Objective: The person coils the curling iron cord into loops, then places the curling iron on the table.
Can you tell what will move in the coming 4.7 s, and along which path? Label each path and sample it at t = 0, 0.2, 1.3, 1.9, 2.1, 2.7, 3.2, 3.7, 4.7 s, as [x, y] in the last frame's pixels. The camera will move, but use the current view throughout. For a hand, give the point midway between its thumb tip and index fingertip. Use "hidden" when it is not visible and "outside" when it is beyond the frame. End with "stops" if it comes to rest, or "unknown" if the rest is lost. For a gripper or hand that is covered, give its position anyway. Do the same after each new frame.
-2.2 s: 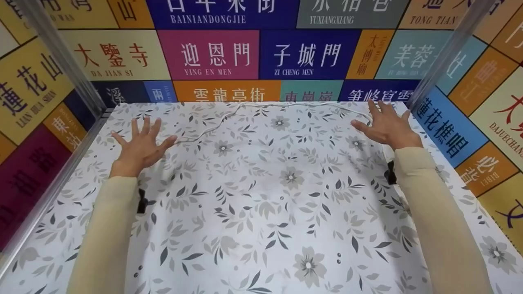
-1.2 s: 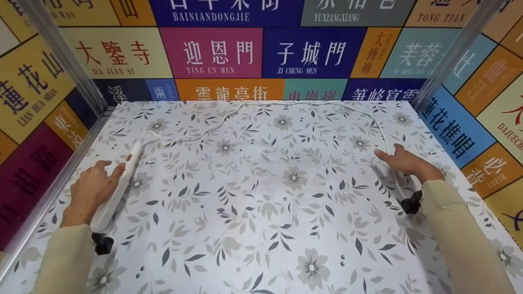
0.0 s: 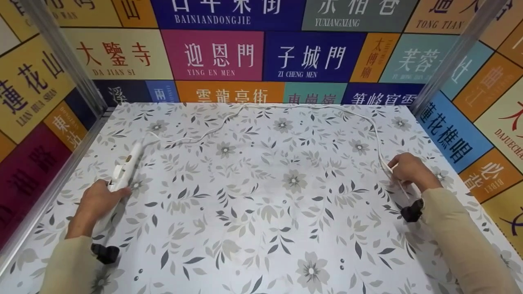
white curling iron with cord: [121, 180] [124, 174] [165, 148] [199, 137] [209, 135] [238, 136] [247, 129] [245, 123] [242, 129]
left hand: [126, 185] [126, 179] [166, 150] [200, 141] [210, 139] [237, 139] [246, 132] stops
right hand: [397, 168] [398, 163] [400, 139] [388, 155] [386, 156] [358, 135] [329, 122] [307, 118] [283, 137]

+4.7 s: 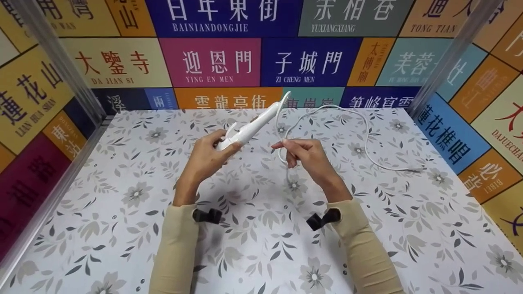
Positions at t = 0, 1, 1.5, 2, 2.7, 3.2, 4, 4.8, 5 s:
white curling iron with cord: [242, 136] [254, 164] [265, 176] [255, 160] [251, 153] [261, 164] [266, 167] [258, 157] [256, 156]
left hand: [245, 137] [249, 166] [261, 177] [252, 161] [247, 155] [254, 167] [260, 169] [253, 159] [253, 158]
right hand: [283, 143] [298, 152] [304, 155] [294, 158] [302, 159] [307, 150] [301, 151] [294, 165] [294, 167]

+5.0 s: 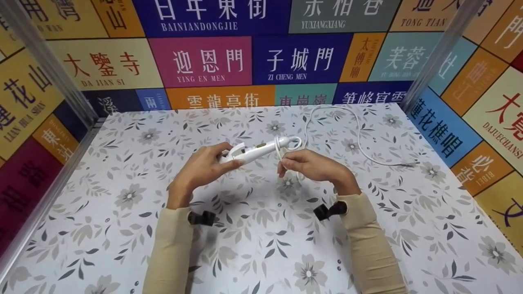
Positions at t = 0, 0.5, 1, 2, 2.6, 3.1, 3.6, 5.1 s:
white curling iron with cord: [248, 155] [247, 152] [252, 160] [259, 167] [251, 157] [244, 149] [240, 148] [255, 165]
left hand: [245, 157] [245, 156] [248, 162] [253, 170] [246, 156] [240, 148] [236, 148] [249, 165]
right hand: [286, 165] [289, 160] [296, 153] [293, 143] [290, 145] [280, 145] [277, 157] [293, 142]

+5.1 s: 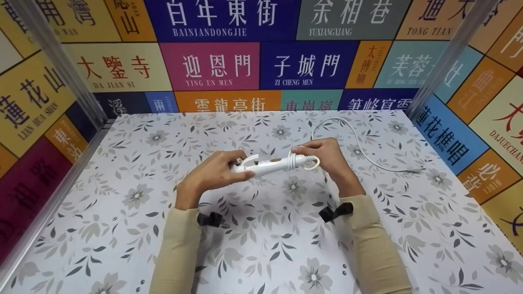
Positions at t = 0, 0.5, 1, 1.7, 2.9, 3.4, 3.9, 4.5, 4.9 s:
white curling iron with cord: [261, 168] [264, 171] [259, 161] [253, 153] [254, 154] [258, 165] [261, 172] [259, 159] [256, 150]
left hand: [256, 168] [257, 171] [254, 162] [248, 153] [247, 154] [251, 162] [253, 168] [254, 155] [251, 144]
right hand: [300, 146] [295, 149] [294, 152] [282, 154] [292, 155] [299, 148] [297, 144] [290, 143] [288, 146]

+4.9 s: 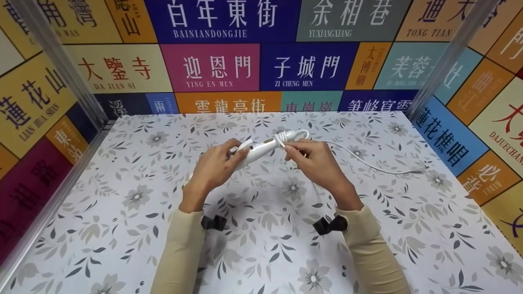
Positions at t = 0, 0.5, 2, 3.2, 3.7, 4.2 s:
white curling iron with cord: [256, 151] [253, 147] [261, 166] [262, 167] [258, 155] [254, 146]
left hand: [251, 145] [247, 141] [256, 161] [258, 169] [254, 153] [253, 147]
right hand: [288, 147] [285, 150] [301, 152] [289, 149] stops

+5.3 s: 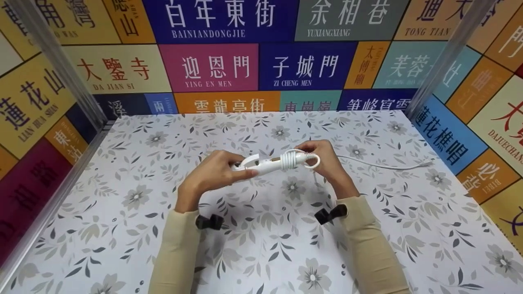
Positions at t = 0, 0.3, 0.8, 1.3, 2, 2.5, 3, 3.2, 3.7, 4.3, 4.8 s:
white curling iron with cord: [262, 167] [265, 175] [267, 176] [265, 167] [257, 154] [253, 149] [255, 148] [256, 149] [257, 149] [263, 165] [266, 179]
left hand: [258, 171] [258, 179] [260, 181] [261, 171] [253, 153] [249, 148] [251, 148] [253, 149] [254, 149] [259, 165] [262, 177]
right hand: [298, 150] [293, 152] [290, 152] [286, 148] [282, 149] [282, 152] [281, 160] [281, 163] [286, 160] [298, 155] [290, 157]

